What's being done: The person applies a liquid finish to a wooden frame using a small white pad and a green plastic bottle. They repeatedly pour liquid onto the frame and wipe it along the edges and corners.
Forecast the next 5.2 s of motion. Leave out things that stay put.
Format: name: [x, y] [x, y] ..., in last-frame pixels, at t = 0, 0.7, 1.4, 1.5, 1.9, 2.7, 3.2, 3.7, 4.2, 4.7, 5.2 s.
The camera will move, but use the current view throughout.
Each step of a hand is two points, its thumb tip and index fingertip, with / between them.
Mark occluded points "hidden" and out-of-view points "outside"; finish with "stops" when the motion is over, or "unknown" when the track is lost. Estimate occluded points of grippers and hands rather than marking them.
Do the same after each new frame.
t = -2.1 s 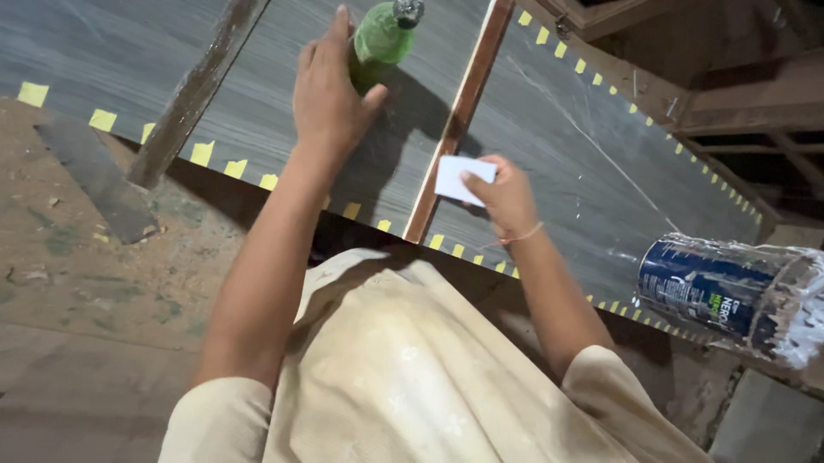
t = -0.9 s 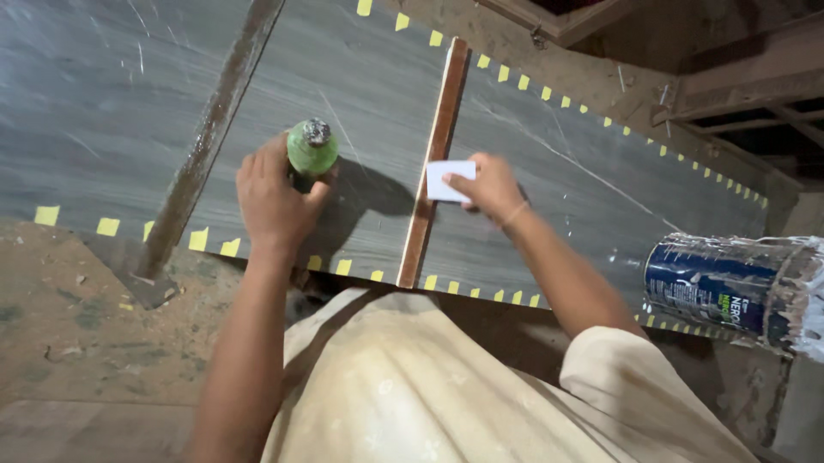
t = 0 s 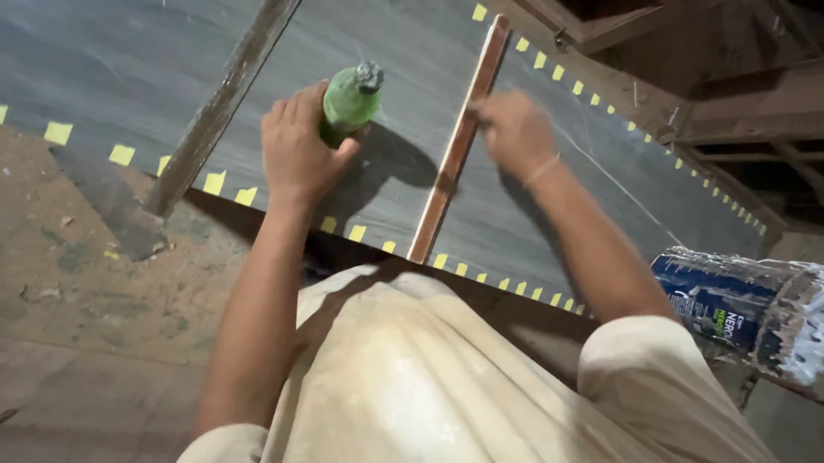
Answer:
green plastic bottle: [349, 103] [348, 116] [341, 428] [341, 445] outside outside outside outside stops
small white pad: hidden [474, 188] hidden hidden hidden outside outside outside outside outside outside
left hand: [356, 133]/[326, 85] [354, 144]/[328, 99] [361, 389]/[329, 397] [364, 402]/[334, 413] [384, 461]/outside outside outside outside outside outside outside
right hand: [492, 123]/[473, 110] [478, 187]/[481, 179] [437, 306]/[417, 308] [435, 352]/[412, 353] [483, 117]/[490, 99] outside outside outside outside outside outside

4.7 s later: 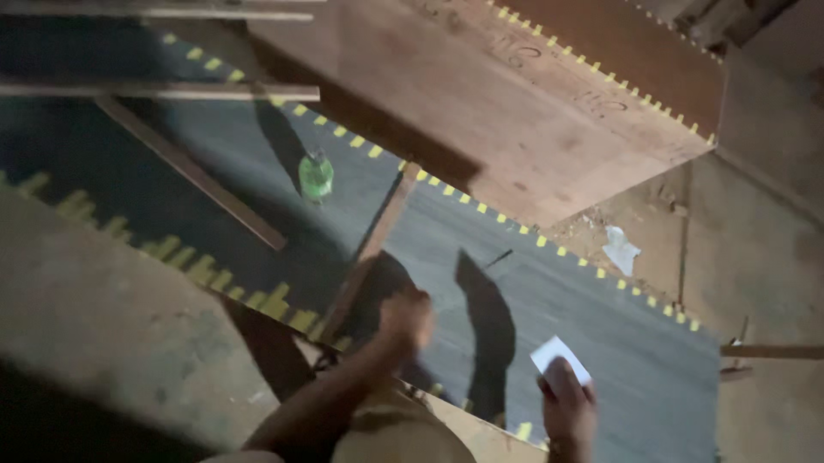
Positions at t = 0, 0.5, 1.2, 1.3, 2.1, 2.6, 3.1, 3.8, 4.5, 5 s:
green plastic bottle: [315, 176] [315, 176] [315, 176] [315, 176] [315, 176] [315, 176] [338, 181] [295, 267] [313, 233] [362, 177]
small white pad: [559, 361] [588, 318] [570, 313] [570, 313] [566, 310] [566, 308] [568, 301] [567, 307] stops
thin grey laminate strip: [444, 304] [440, 323] [371, 249] [370, 246] [372, 246] stops
left hand: [420, 314]/[415, 313] [427, 320]/[424, 328] [371, 268]/[361, 256] [370, 266]/[360, 252] [372, 262]/[368, 250] [332, 210]/[345, 213] [311, 178]/[327, 175] [308, 263]/[291, 259] [335, 236]/[303, 228] [381, 183]/[350, 170]
right hand: [557, 371]/[560, 369] [597, 314]/[590, 310] [577, 308]/[570, 312] [577, 309]/[570, 312] [576, 308]/[568, 308] [575, 305]/[565, 305] [554, 277]/[546, 279] [578, 306]/[571, 307] stops

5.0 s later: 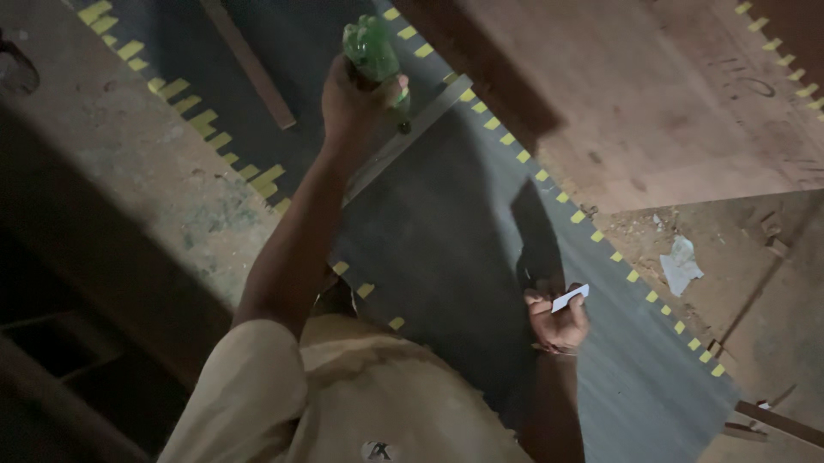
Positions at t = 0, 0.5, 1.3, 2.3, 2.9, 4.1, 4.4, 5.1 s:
green plastic bottle: [377, 64] [421, 29] [387, 49] [323, 57] stops
small white pad: [569, 298] [567, 297] [571, 293] [584, 284] [393, 182] [482, 97] [495, 92] [479, 74]
left hand: [401, 81]/[372, 56] [445, 44]/[422, 26] [372, 29]/[385, 37] [338, 150]/[332, 140] [339, 216]/[335, 202] [340, 216]/[334, 203] [342, 219]/[337, 205] [344, 221]/[339, 211]
right hand: [581, 300]/[573, 294] [580, 299]/[570, 290] [582, 293]/[573, 283] [580, 272]/[568, 262] [392, 182]/[398, 174] [487, 91]/[487, 89] [492, 87]/[495, 88] [474, 79]/[485, 76]

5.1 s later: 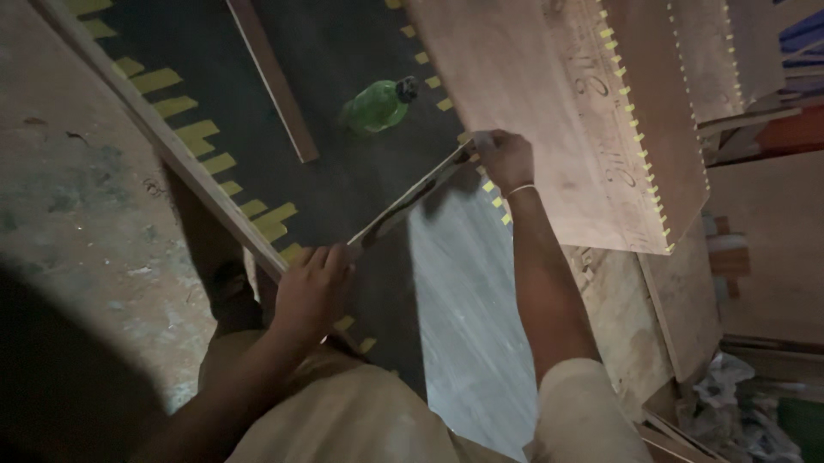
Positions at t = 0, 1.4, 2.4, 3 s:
small white pad: [484, 141] [491, 153] [497, 152] [465, 168]
right hand: [481, 146]/[487, 144] [495, 146]/[493, 150] [497, 150]/[497, 153] [473, 168]/[468, 160]

